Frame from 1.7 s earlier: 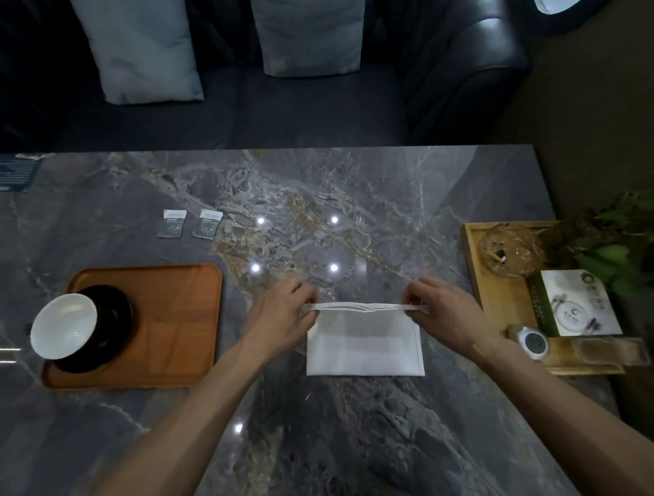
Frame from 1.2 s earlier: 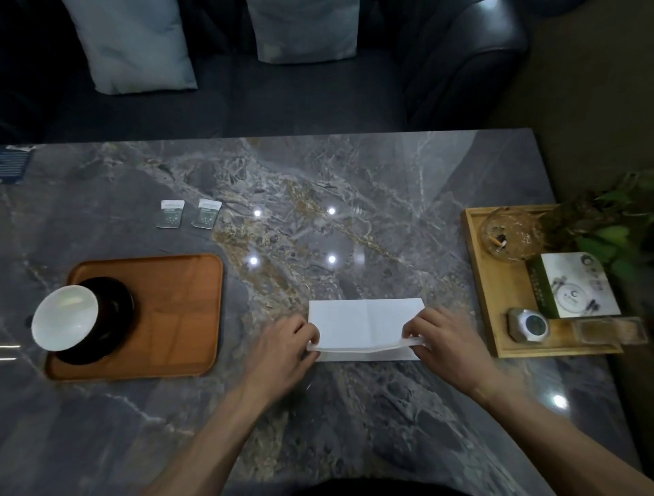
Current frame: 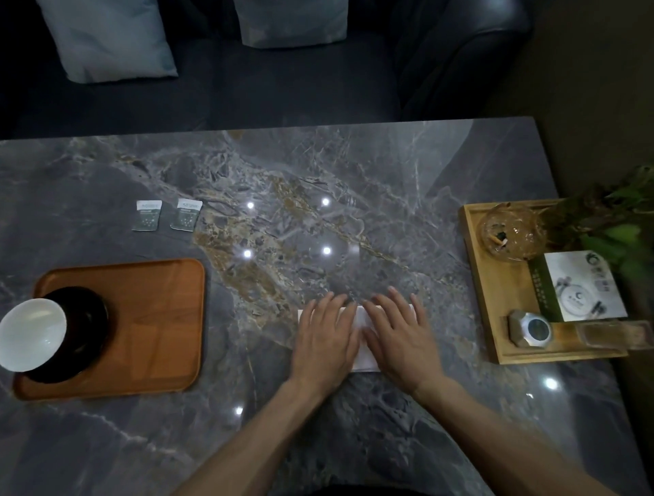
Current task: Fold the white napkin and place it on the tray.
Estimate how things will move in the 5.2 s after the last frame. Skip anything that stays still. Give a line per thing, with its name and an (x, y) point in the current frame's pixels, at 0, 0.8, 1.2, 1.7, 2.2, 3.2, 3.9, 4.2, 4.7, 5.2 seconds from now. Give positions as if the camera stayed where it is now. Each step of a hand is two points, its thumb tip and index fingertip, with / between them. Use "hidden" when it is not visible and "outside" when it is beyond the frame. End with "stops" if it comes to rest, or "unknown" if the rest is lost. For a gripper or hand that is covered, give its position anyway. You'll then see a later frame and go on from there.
white napkin: (361, 337) (358, 339) (358, 339) (357, 336) (356, 339) (359, 343) (394, 342) (399, 334) (391, 334) (388, 338)
left hand: (354, 329)/(350, 308) (332, 340)/(318, 302) (340, 339)/(324, 302) (350, 343)/(335, 305) (336, 341)/(319, 299) (318, 335)/(298, 323) (384, 333)/(370, 316) (419, 327)/(404, 312) (420, 333)/(409, 314) (383, 336)/(370, 304)
right hand: (369, 326)/(370, 305) (384, 330)/(388, 296) (376, 337)/(381, 302) (365, 343)/(366, 306) (377, 340)/(388, 299) (412, 360)/(419, 317) (404, 369)/(420, 318) (404, 371)/(417, 320) (406, 381)/(426, 316) (393, 343)/(392, 309)

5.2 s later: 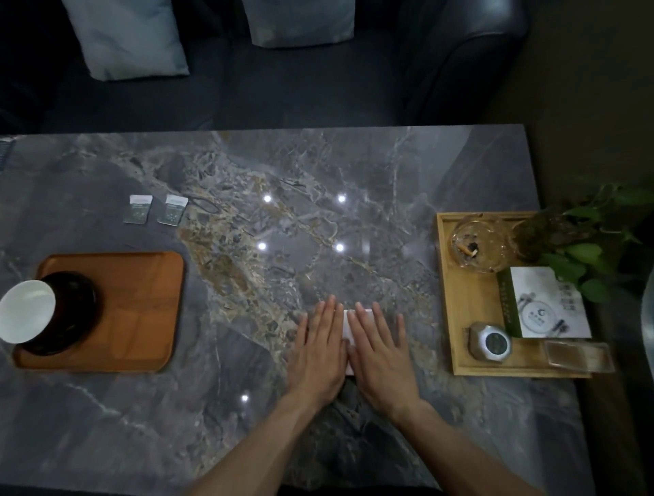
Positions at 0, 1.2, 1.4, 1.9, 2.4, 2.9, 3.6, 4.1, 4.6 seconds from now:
white napkin: (346, 340) (354, 350) (367, 361) (372, 422) (298, 424) (167, 408) (97, 341) (119, 322) (144, 323)
left hand: (341, 337)/(333, 306) (348, 360)/(330, 350) (352, 365)/(341, 357) (332, 404)/(346, 383) (226, 417)/(251, 411) (73, 384)/(109, 392) (24, 311)/(33, 327) (64, 292)/(77, 306) (108, 334)/(113, 309)
right hand: (350, 344)/(354, 312) (362, 353)/(366, 334) (375, 382)/(376, 347) (396, 402)/(388, 398) (334, 382)/(314, 398) (179, 363)/(173, 390) (114, 300)/(112, 324) (129, 285)/(129, 304) (144, 340)/(155, 301)

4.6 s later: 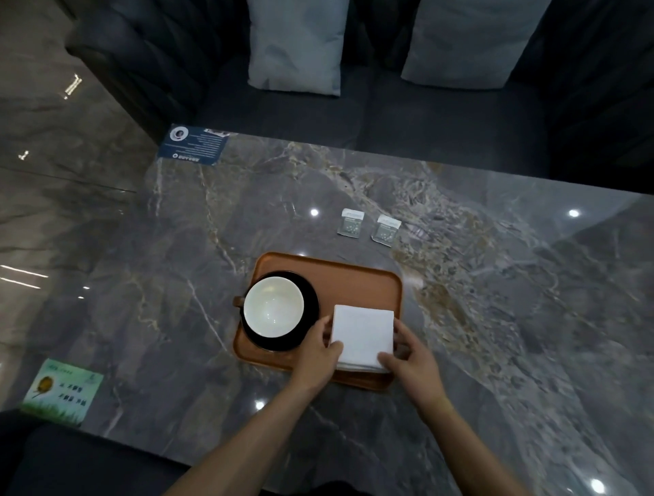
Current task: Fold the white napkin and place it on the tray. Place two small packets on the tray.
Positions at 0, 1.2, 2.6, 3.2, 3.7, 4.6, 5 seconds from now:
left hand: (339, 343)/(334, 317) (336, 367)/(335, 348) (342, 371)/(339, 348) (347, 258)/(345, 244) (350, 223)/(351, 202) (354, 220)/(352, 212) (347, 222)/(344, 223)
right hand: (379, 357)/(389, 320) (387, 381)/(385, 366) (387, 386)/(390, 385) (414, 282)/(412, 272) (386, 228)/(395, 213) (387, 233)/(392, 226) (394, 240)/(397, 237)

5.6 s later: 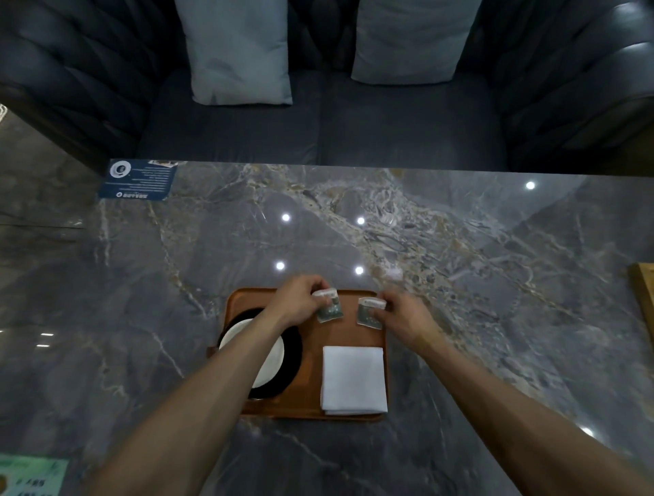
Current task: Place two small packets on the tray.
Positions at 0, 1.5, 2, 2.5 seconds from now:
small clear packet with white top: (328, 305) (338, 312) stops
left hand: (331, 296)/(330, 297) (340, 314)/(340, 295) stops
right hand: (373, 311)/(376, 311) (365, 333)/(366, 308) (365, 323)/(364, 298) (365, 323)/(364, 299)

